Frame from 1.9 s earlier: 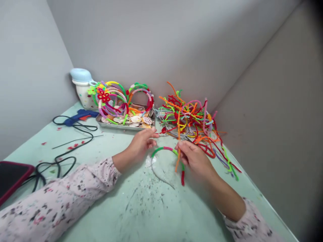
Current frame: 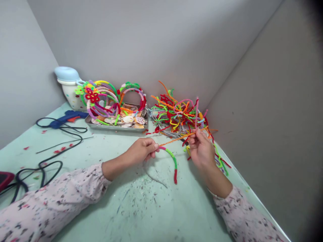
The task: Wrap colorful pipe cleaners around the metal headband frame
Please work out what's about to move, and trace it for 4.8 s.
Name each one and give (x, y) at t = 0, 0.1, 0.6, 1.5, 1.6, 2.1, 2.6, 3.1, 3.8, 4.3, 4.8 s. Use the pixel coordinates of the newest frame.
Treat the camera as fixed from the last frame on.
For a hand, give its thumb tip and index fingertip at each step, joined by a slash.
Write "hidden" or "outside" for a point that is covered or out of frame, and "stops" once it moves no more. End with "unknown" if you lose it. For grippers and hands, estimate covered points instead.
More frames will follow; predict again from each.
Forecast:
orange pipe cleaner: (186, 136) (187, 137) (192, 143) (199, 146) (199, 147) (197, 161) (196, 165) (197, 167) (198, 179) (196, 179) (194, 182)
partly wrapped metal headband: (161, 148) (161, 148) (161, 148) (176, 153) stops
left hand: (161, 146)/(157, 154) (163, 147)/(160, 155) (155, 136)/(152, 146) (156, 151)/(155, 154) (159, 151)/(158, 151) (157, 148)/(157, 144) (158, 149)/(158, 144) (159, 150)/(157, 145) stops
right hand: (196, 130)/(196, 132) (198, 129)/(197, 132) (173, 141)/(170, 142) (176, 142)/(176, 138) (175, 142)/(174, 139) (168, 149)/(169, 150) (167, 152)/(167, 151) (168, 151)/(168, 151) (169, 152)/(166, 153) (168, 151)/(166, 149) (169, 151)/(167, 150)

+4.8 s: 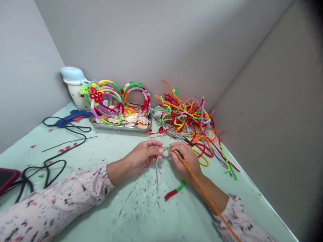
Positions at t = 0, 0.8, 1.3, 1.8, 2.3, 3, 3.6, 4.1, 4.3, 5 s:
orange pipe cleaner: (200, 186) (204, 188) (204, 187) (201, 186) (211, 178) (225, 161) (214, 120) (216, 142) (191, 120) (181, 119)
partly wrapped metal headband: (181, 155) (180, 156) (180, 156) (180, 156) (180, 156) (182, 157) (187, 172) (181, 173) (182, 174) (185, 178)
left hand: (165, 150)/(163, 145) (164, 152)/(164, 147) (165, 150)/(162, 147) (164, 151)/(162, 147) (164, 151)/(163, 148) (165, 153)/(167, 149) (164, 149)/(168, 147) (164, 150)/(163, 147) (165, 150)/(163, 146) (167, 153)/(169, 151)
right hand: (173, 153)/(171, 151) (171, 155)/(169, 153) (171, 153)/(170, 152) (171, 154)/(169, 151) (171, 152)/(169, 150) (171, 151)/(169, 149) (168, 148)/(172, 150) (167, 151)/(168, 152) (165, 152)/(167, 152) (169, 153)/(172, 153)

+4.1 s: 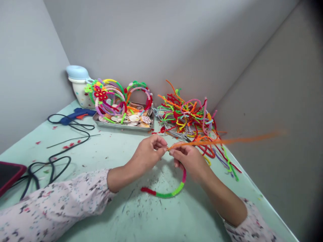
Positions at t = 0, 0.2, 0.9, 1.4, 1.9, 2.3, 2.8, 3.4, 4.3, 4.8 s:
orange pipe cleaner: (220, 142) (195, 119) (185, 118) (195, 114) (190, 122) (231, 116) (228, 119) (207, 123) (195, 122) (224, 107)
partly wrapped metal headband: (184, 172) (185, 173) (189, 176) (194, 177) (195, 178) (196, 176) (196, 175) (195, 179) (197, 178) (192, 172)
left hand: (167, 149)/(166, 146) (168, 149)/(166, 145) (171, 152)/(173, 149) (171, 153)/(177, 151) (173, 155)/(179, 157) (181, 153)/(181, 148) (178, 153)/(180, 154) (175, 154)/(182, 159) (180, 156)/(182, 153) (178, 158)/(177, 167)
right hand: (170, 150)/(171, 151) (168, 150)/(170, 151) (173, 151)/(176, 152) (179, 147)/(179, 149) (179, 146)/(181, 155) (186, 147)/(185, 153) (186, 147)/(184, 153) (187, 146)/(186, 154) (184, 146)/(186, 155) (183, 152)/(185, 159)

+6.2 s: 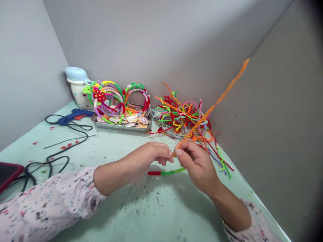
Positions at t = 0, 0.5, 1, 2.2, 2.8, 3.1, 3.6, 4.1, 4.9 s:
orange pipe cleaner: (211, 110) (211, 109) (202, 109) (186, 113) (171, 118) (162, 120) (165, 124) (175, 115) (173, 117)
partly wrapped metal headband: (184, 168) (185, 168) (183, 168) (181, 167) (179, 166) (178, 163) (179, 164) (178, 156) (183, 154)
left hand: (172, 156)/(169, 163) (172, 157)/(171, 163) (172, 158)/(171, 163) (172, 155)/(170, 159) (172, 151)/(169, 156) (172, 150)/(170, 155) (170, 149)/(171, 155) (172, 147)/(174, 151) (170, 148)/(171, 152)
right hand: (177, 150)/(178, 157) (178, 151)/(178, 157) (176, 151)/(177, 157) (173, 148)/(175, 155) (175, 154)/(173, 150) stops

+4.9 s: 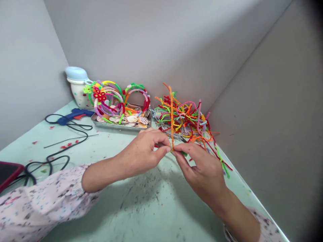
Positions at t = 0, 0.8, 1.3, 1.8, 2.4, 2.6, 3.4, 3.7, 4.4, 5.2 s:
orange pipe cleaner: (172, 118) (170, 154) (164, 149) (160, 145) (149, 157) (143, 179) (147, 199) (145, 198) (155, 200) (154, 200)
partly wrapped metal headband: (182, 154) (174, 154) (168, 159) (169, 159) (178, 166) (175, 175) (174, 179) (173, 182) stops
left hand: (168, 148)/(169, 153) (165, 149)/(166, 152) (163, 149)/(165, 150) (168, 148)/(169, 142) (150, 118)/(151, 117) (159, 143)/(162, 138) (160, 156)/(159, 155) (158, 156)/(158, 156) stops
right hand: (177, 154)/(174, 150) (171, 154)/(170, 153) (170, 151)/(169, 153) (175, 144)/(173, 148) (180, 144)/(181, 146) (172, 152)/(173, 152) (164, 155)/(163, 157) (164, 158)/(163, 159) stops

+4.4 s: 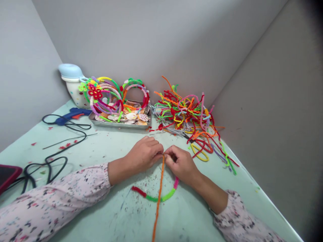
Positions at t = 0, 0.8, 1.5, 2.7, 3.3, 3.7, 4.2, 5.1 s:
orange pipe cleaner: (159, 199) (158, 199) (165, 200) (156, 121) (156, 122) (158, 125) (158, 128) (163, 127)
left hand: (163, 155)/(160, 155) (163, 155)/(161, 155) (163, 157)/(164, 156) (165, 152)/(162, 155) (166, 150)/(161, 152) (164, 151)/(160, 151) (162, 151)/(160, 153) (163, 149)/(166, 148)
right hand: (167, 156)/(166, 157) (168, 157)/(166, 157) (167, 156)/(166, 157) (167, 157)/(166, 158) (167, 157)/(165, 160) (167, 157)/(165, 160) (167, 156)/(164, 156) (170, 151)/(169, 151)

